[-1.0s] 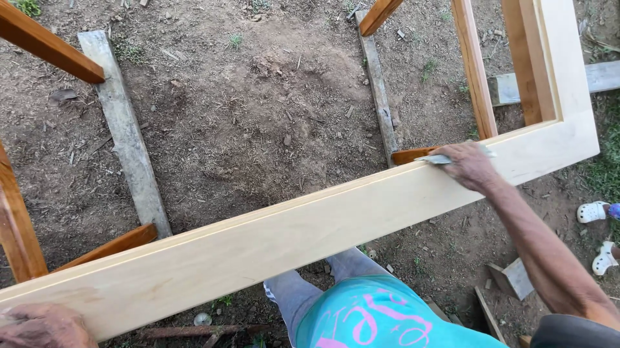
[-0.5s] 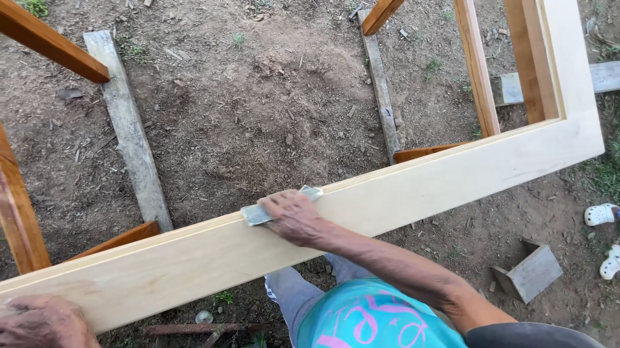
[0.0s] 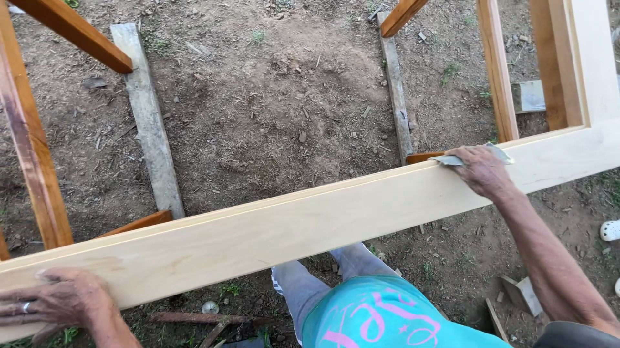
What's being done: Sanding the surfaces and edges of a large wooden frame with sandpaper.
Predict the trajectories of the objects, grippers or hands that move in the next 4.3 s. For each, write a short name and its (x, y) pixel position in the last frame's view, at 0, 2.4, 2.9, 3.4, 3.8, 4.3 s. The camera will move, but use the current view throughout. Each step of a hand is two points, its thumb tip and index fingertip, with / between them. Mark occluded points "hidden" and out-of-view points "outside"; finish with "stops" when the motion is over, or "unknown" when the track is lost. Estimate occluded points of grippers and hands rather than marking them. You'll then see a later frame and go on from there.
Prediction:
folded gray sandpaper: (473, 158) (544, 162) (355, 212) (440, 187) (390, 197) (214, 239)
right hand: (448, 164)/(446, 154) (527, 169)/(530, 161) (354, 225)/(344, 206) (437, 193)/(421, 180) (389, 205)/(377, 192) (217, 243)/(199, 234)

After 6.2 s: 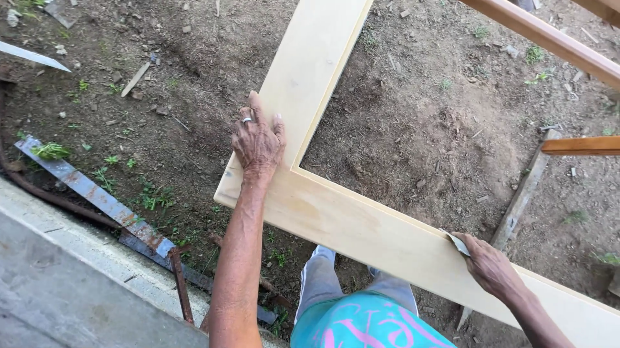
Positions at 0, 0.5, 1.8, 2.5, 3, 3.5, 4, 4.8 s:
folded gray sandpaper: (467, 249) (330, 186) (416, 225) (327, 191) (554, 308) (429, 245) (463, 283) (321, 200)
left hand: (279, 117)/(250, 91) (274, 109)/(253, 99) (259, 97)/(250, 84) (211, 158)/(204, 155) (188, 149)/(197, 158) (189, 148)/(197, 162) (188, 135)/(202, 152) (184, 130)/(191, 134)
right hand: (464, 253)/(450, 231) (334, 193)/(314, 167) (417, 230)/(401, 206) (312, 204)/(303, 174) (525, 288)/(539, 274) (392, 251)/(407, 225) (440, 295)/(437, 266) (298, 224)/(288, 196)

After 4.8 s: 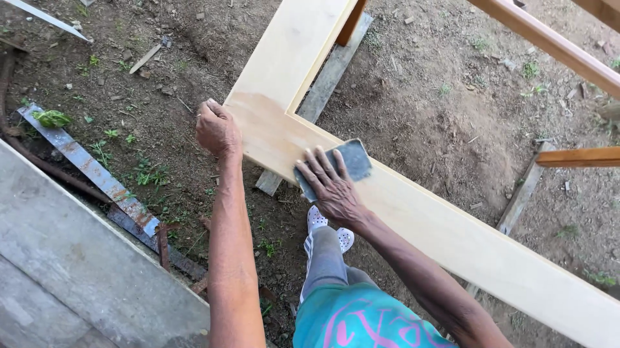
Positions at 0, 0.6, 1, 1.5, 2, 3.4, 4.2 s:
folded gray sandpaper: (334, 169) (472, 263) (370, 189) (350, 186) (357, 189) (307, 128) (334, 143)
left hand: (209, 101)/(214, 107) (213, 104)/(217, 96) (215, 109)/(218, 99) (216, 110)/(218, 101) (213, 115)/(210, 104) (259, 104)/(257, 94) (299, 78)/(280, 60)
right hand: (310, 193)/(303, 162) (432, 267)/(447, 238) (336, 212)/(339, 178) (323, 214)/(318, 181) (326, 215)/(325, 180) (272, 140)/(278, 105) (347, 119)/(340, 124)

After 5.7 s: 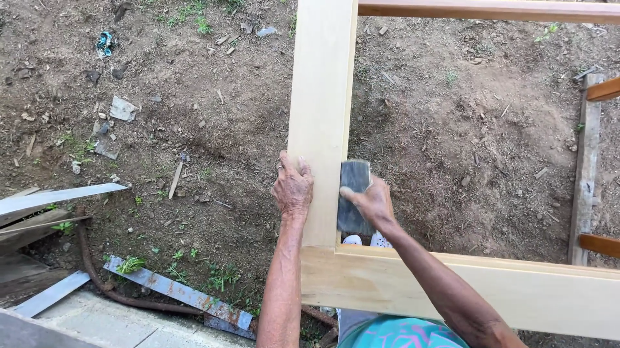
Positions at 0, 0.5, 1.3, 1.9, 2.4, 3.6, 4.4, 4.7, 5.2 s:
folded gray sandpaper: (356, 197) (358, 123) (358, 144) (350, 218) (362, 174) (359, 191) (358, 212) (357, 218) (354, 207)
right hand: (344, 190)/(347, 182) (349, 117)/(349, 115) (348, 138)/(349, 136) (339, 210)/(344, 201) (358, 162)/(362, 157) (349, 188)/(354, 182) (344, 229)/(359, 202) (341, 237)/(364, 198) (341, 230)/(361, 198)

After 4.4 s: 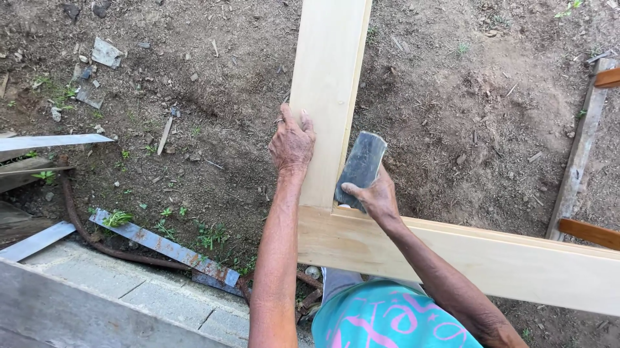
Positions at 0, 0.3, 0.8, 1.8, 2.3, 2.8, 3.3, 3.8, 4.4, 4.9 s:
folded gray sandpaper: (360, 171) (359, 177) (357, 165) (379, 97) (367, 173) (353, 203) (351, 197) (352, 201) (366, 196) (413, 226)
right hand: (344, 187)/(361, 161) (340, 194)/(367, 156) (341, 187)/(364, 156) (355, 121)/(382, 94) (355, 192)/(360, 171) (360, 210)/(347, 203) (359, 204)/(348, 199) (355, 207)/(342, 205) (365, 205)/(351, 201) (426, 237)/(397, 221)

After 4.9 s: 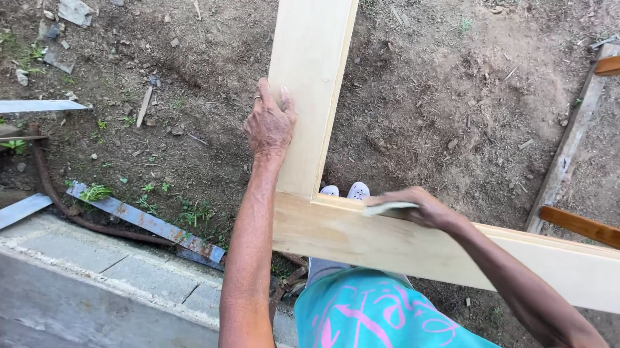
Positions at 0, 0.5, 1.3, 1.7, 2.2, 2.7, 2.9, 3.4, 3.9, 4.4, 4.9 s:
folded gray sandpaper: (390, 207) (414, 215) (444, 219) (333, 201) (435, 134) (330, 132) (336, 93) (337, 78) (343, 81) (345, 85) (361, 171)
left hand: (284, 91)/(263, 78) (285, 91)/(262, 79) (282, 89)/(257, 78) (281, 86)/(256, 74) (281, 86)/(258, 75) (281, 84)/(258, 73) (285, 84)/(262, 73) (290, 84)/(272, 72) (283, 101)/(266, 72) (288, 105)/(270, 74) (289, 109)/(270, 78)
right hand: (402, 218)/(374, 202) (424, 224)/(397, 205) (444, 225)/(429, 205) (347, 209)/(323, 189) (420, 139)/(420, 126) (317, 143)/(327, 130) (324, 104)/(334, 89) (325, 95)/(340, 71) (333, 103)/(345, 74) (331, 101)/(345, 79) (354, 168)/(355, 162)

